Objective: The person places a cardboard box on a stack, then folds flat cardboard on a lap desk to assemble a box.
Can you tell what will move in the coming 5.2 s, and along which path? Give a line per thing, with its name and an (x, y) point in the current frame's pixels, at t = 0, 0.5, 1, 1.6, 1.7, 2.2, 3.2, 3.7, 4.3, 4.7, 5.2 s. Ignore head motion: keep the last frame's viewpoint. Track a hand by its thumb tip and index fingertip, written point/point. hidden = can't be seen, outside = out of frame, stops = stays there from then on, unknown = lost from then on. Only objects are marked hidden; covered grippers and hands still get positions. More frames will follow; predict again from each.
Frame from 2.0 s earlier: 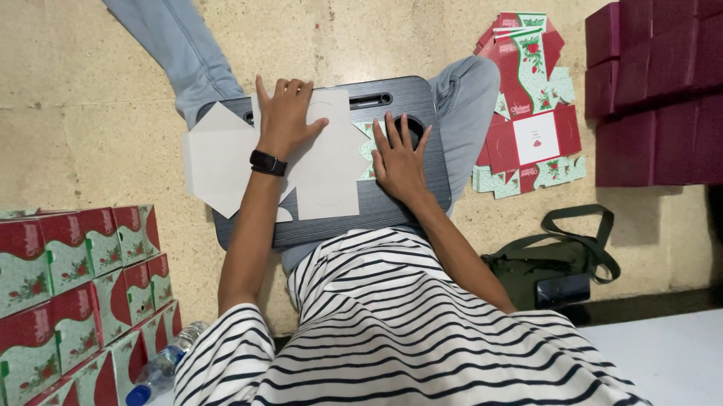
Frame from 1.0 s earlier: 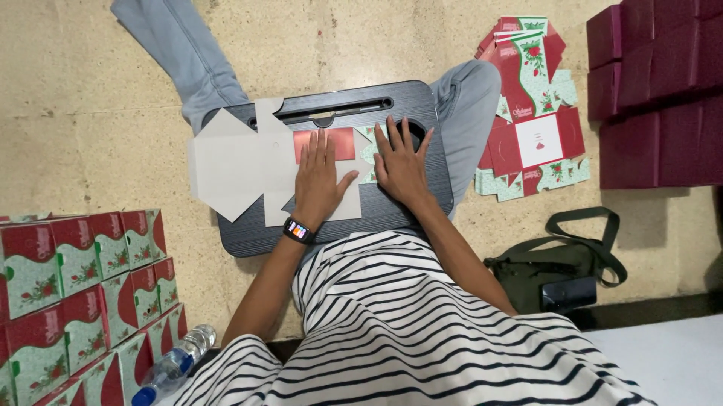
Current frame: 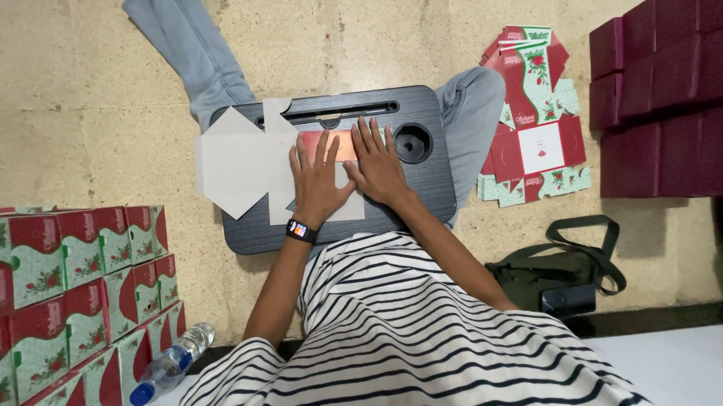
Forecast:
red and green cardboard box blank: (289, 164) (307, 169) (332, 170) (334, 170) (335, 170) (335, 172) (328, 193) stops
black lap desk: (333, 168) (333, 168) (333, 168) (333, 168) (333, 168) (333, 168) (333, 168) (317, 181) (338, 188) (338, 184) (339, 169)
left hand: (353, 179)/(338, 140) (304, 133)/(289, 106) (325, 138)/(311, 102) (332, 142)/(311, 110) (327, 139)/(313, 117) (330, 170)/(325, 157) (213, 179)/(188, 180) (202, 197)/(212, 224) (204, 197)/(216, 222) (208, 190)/(217, 217) (225, 168)/(230, 182)
right hand: (342, 163)/(350, 127) (365, 163)/(349, 146) (389, 171)/(371, 152) (380, 166)/(371, 149) (379, 167)/(371, 150) (378, 167)/(369, 151) (458, 147)/(464, 147) (449, 146)/(441, 172) (500, 165)/(475, 199) (486, 165)/(474, 195) (488, 163)/(467, 160)

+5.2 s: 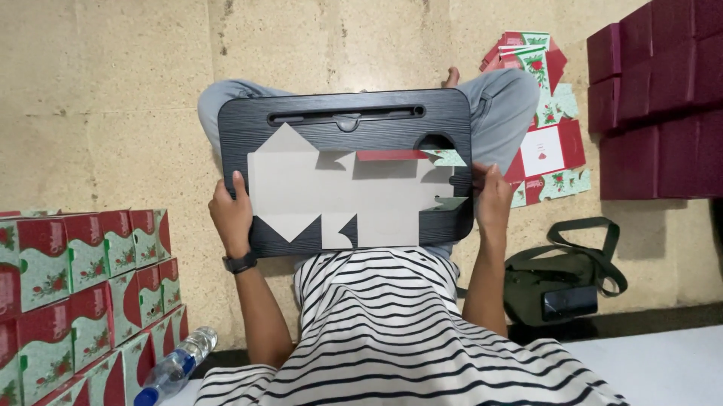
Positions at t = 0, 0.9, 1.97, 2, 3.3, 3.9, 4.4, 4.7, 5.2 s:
red and green cardboard box blank: (351, 184) (351, 187) (347, 175) (346, 175) (362, 194) (360, 189) (366, 184) (365, 184) (357, 187)
black lap desk: (347, 173) (348, 178) (348, 178) (348, 178) (360, 182) (355, 179) (362, 170) (356, 169) (353, 174)
left hand: (233, 172)/(236, 186) (335, 267)/(348, 226) (340, 208)/(328, 198) (340, 207)/(328, 198) (247, 174)/(227, 185) (238, 174)/(217, 184) (242, 168)/(223, 178) (238, 172)/(219, 179) (244, 172)/(227, 182)
right hand: (495, 166)/(474, 164) (426, 246)/(423, 241) (346, 213)/(349, 206) (346, 212)/(349, 206) (472, 188)/(480, 205) (472, 183)/(483, 208) (488, 175)/(497, 196) (486, 172)/(493, 190) (465, 171)/(475, 190)

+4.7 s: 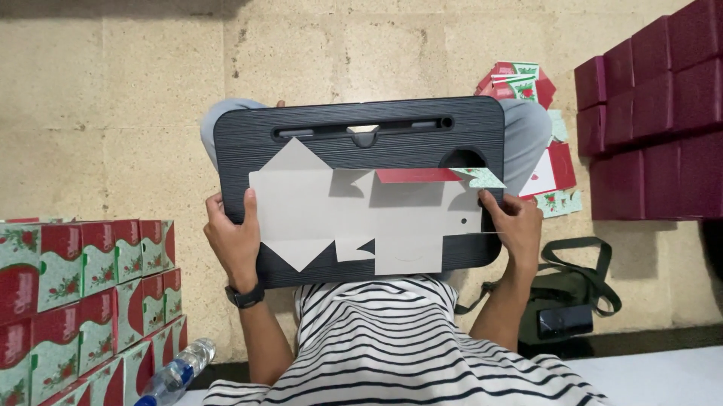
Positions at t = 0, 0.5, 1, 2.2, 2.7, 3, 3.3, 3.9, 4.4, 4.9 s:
red and green cardboard box blank: (371, 205) (363, 206) (363, 199) (364, 204) (394, 191) (402, 188) stops
left hand: (249, 190)/(230, 197) (254, 191)/(236, 200) (261, 185)/(241, 194) (280, 208)/(290, 201) (327, 239)/(337, 206) (344, 247)/(347, 205) (345, 248)/(346, 215) (344, 215)/(330, 219) (343, 212)/(332, 208) (347, 215)/(331, 201)
right hand: (485, 195)/(492, 213) (465, 194)/(475, 213) (460, 192)/(476, 204) (372, 266)/(370, 261) (368, 217)/(370, 211) (374, 213)/(373, 208) (373, 216)/(372, 211) (368, 218)/(372, 217) (363, 217)/(375, 213) (371, 224)/(373, 216)

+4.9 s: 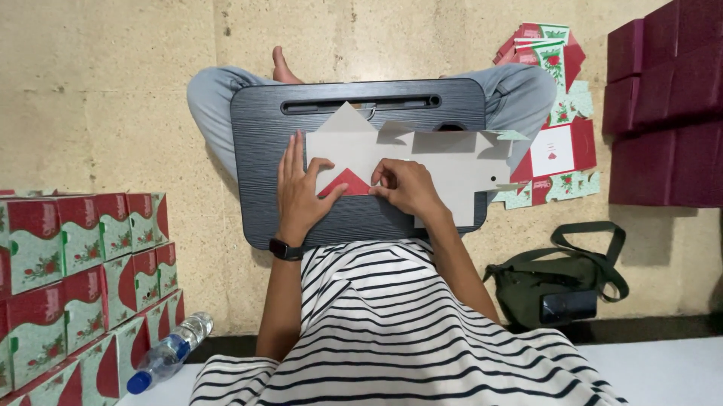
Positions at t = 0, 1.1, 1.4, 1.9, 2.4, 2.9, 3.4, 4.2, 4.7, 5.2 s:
red and green cardboard box blank: (409, 156) (410, 161) (411, 164) (412, 163) (411, 164) (413, 164) (411, 167) (398, 174) (400, 182) (408, 178)
black lap desk: (360, 162) (360, 162) (360, 162) (360, 162) (360, 162) (360, 162) (360, 162) (344, 163) (346, 166) (348, 176)
left hand: (348, 183)/(331, 168) (344, 183)/(344, 150) (322, 164)/(322, 129) (323, 204)/(330, 150) (332, 175)/(325, 137) (344, 155)/(347, 119) (357, 174)/(368, 144) (348, 93)/(331, 107) (356, 95)/(338, 110) (356, 97)/(343, 110)
right hand: (373, 193)/(375, 184) (357, 197)/(364, 193) (352, 194)/(365, 194) (352, 195)/(366, 192) (351, 196)/(366, 193) (352, 195)/(366, 192) (356, 196)/(367, 193) (338, 200)/(354, 195) (334, 202)/(347, 201) (345, 201)/(356, 193)

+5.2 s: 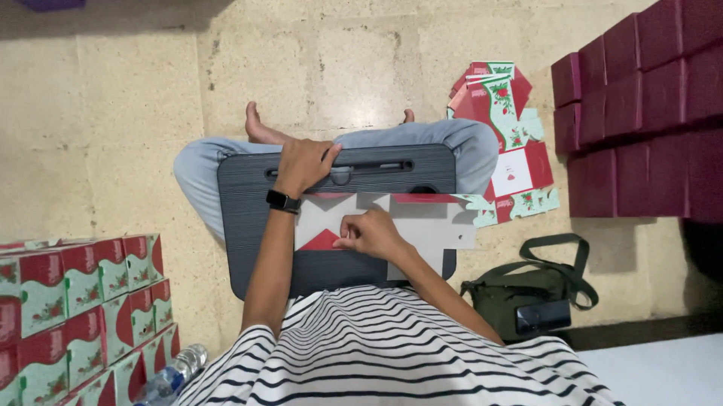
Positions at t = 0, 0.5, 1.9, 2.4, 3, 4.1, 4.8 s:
red and green cardboard box blank: (393, 218) (389, 218) (375, 208) (335, 197) (322, 197) (317, 186) (319, 183)
black lap desk: (337, 220) (345, 216) (339, 201) stops
left hand: (339, 146)/(328, 158) (328, 146)/(334, 140) (308, 233)/(300, 209) (272, 224)/(266, 223) (361, 262)/(363, 223) (345, 210)/(348, 188) (343, 208)/(351, 204)
right hand: (335, 244)/(345, 236) (338, 235)/(342, 231) (494, 236)/(498, 213) (432, 215)/(432, 206) (399, 233)/(414, 223) (375, 208)/(381, 191) (365, 225)/(356, 208)

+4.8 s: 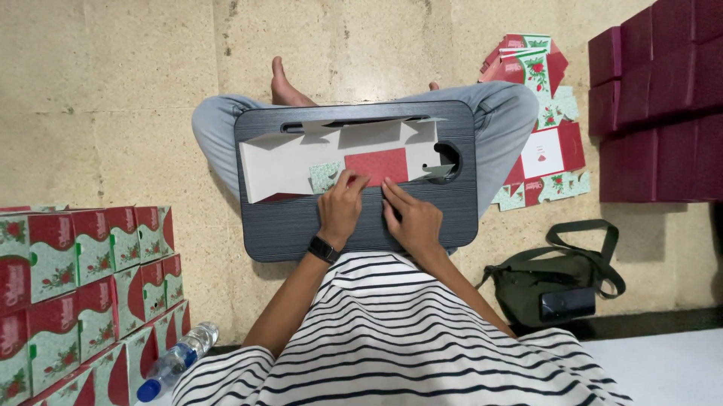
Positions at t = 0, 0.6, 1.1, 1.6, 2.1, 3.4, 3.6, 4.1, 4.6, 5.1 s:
red and green cardboard box blank: (341, 157) (349, 154) (348, 155) (345, 155) (347, 163) (317, 160) (315, 160) (318, 158) (329, 211) (323, 191)
left hand: (362, 186)/(370, 182) (371, 185)/(374, 180) (371, 184)/(375, 179) (369, 184)/(375, 177) (370, 209)/(374, 204) (312, 209)/(305, 199) (333, 214)/(321, 182) (333, 190)/(326, 184) (329, 199)/(308, 198) (350, 199)/(336, 204)
right hand: (387, 202)/(379, 185) (397, 207)/(392, 189) (379, 260)/(393, 263) (551, 194)/(575, 187) (389, 217)/(391, 207) (411, 237)/(420, 203) (405, 218)/(406, 202) (408, 204)/(406, 201) (428, 208)/(432, 206) (417, 209)/(417, 207)

